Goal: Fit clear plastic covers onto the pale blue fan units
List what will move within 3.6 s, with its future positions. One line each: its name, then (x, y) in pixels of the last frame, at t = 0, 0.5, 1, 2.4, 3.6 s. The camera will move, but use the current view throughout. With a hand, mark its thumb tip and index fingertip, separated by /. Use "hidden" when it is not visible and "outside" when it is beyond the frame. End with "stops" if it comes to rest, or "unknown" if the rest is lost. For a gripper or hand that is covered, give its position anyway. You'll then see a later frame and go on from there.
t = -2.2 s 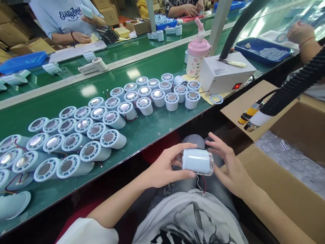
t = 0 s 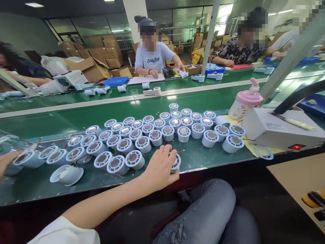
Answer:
pale blue fan unit: (174, 163) (209, 213) (221, 205) (228, 220) (229, 223)
clear plastic cover: hidden (230, 197) (234, 214) (240, 228) (242, 231)
left hand: (177, 168)/(176, 155) (215, 206)/(222, 210) (224, 236)/(227, 198) outside/(234, 202) outside/(242, 212)

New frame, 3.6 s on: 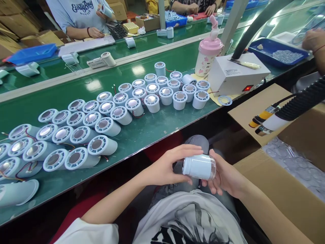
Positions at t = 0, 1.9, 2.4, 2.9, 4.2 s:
pale blue fan unit: (198, 167) (134, 65) stops
pale blue fan unit: (135, 106) (135, 106) (137, 125) (161, 150) (198, 191)
clear plastic cover: hidden hidden hidden (212, 168) (210, 192)

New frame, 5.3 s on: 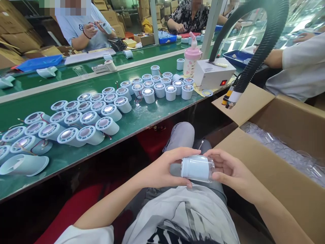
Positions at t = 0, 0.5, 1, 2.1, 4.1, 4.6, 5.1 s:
pale blue fan unit: (195, 168) (194, 165) (194, 162) (186, 149) (165, 63) stops
pale blue fan unit: (149, 96) (149, 96) (149, 96) (149, 96) (142, 98) (165, 124) (174, 134)
clear plastic cover: (207, 169) (205, 165) (202, 160) (194, 141) hidden hidden hidden
clear plastic cover: hidden hidden hidden hidden hidden (206, 131) (189, 135)
left hand: (194, 191)/(202, 153) (190, 185)/(200, 150) (187, 177)/(197, 144) (188, 143)/(192, 128) (146, 103)/(137, 90) (161, 113)/(169, 121) (180, 134)/(178, 129)
right hand: (210, 173)/(204, 158) (207, 152)/(201, 159) (202, 146)/(196, 168) (196, 148)/(191, 134) unknown

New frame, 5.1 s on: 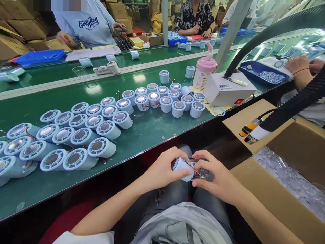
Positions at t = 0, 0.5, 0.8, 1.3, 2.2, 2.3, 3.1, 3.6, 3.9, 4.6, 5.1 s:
pale blue fan unit: (183, 169) (192, 167) (194, 164) (209, 157) (255, 160) (253, 167) (235, 177) (233, 165) (251, 151) (248, 157) (247, 177)
clear plastic cover: (202, 172) (202, 170) (204, 168) (217, 165) (241, 167) (239, 173) (232, 184) (231, 175) (241, 160) (234, 166) (235, 185)
left hand: (192, 173)/(189, 163) (195, 188)/(199, 157) (195, 176)/(195, 154) (207, 168)/(206, 145) (228, 175)/(234, 150) (226, 186)/(233, 156) (212, 202)/(226, 164) (217, 182)/(222, 149) (243, 153)/(243, 141) (225, 171)/(229, 149) (221, 195)/(230, 166)
right hand: (193, 179)/(196, 177) (203, 161)/(207, 172) (204, 178)/(198, 164) (212, 174)/(216, 159) (233, 176)/(239, 163) (233, 186)/(239, 169) (237, 176)/(224, 172) (231, 159)/(219, 167) (240, 154)/(230, 151) (233, 154)/(223, 162) (236, 172)/(221, 180)

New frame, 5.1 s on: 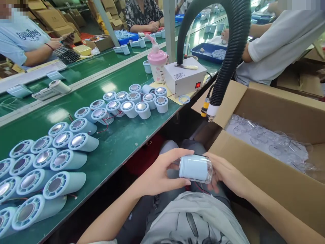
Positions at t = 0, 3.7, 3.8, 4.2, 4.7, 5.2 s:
pale blue fan unit: (194, 168) (124, 73) stops
pale blue fan unit: hidden (179, 151) (180, 151) (186, 154) (185, 157) (185, 166)
clear plastic cover: hidden (195, 145) (196, 146) (195, 154) (196, 157) (197, 165)
left hand: (192, 186)/(195, 155) (105, 142)/(125, 132) (105, 138)/(124, 128) (80, 142)/(95, 128) unknown
right hand: (205, 157)/(197, 169) (193, 153)/(193, 155) (194, 152)/(194, 154) (194, 148)/(200, 157) (196, 167)/(191, 153) (199, 171)/(194, 156)

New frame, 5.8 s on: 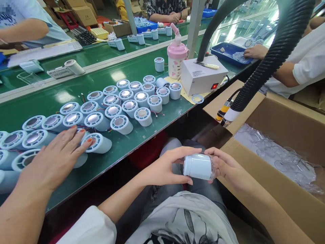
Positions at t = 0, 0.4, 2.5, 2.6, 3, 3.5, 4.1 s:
pale blue fan unit: (197, 167) (198, 167) hidden hidden (116, 64) stops
pale blue fan unit: hidden hidden hidden hidden hidden (161, 136) (198, 164)
clear plastic cover: hidden hidden hidden hidden hidden (222, 156) (214, 162)
right hand: (211, 156)/(204, 158) (207, 149)/(197, 166) unknown

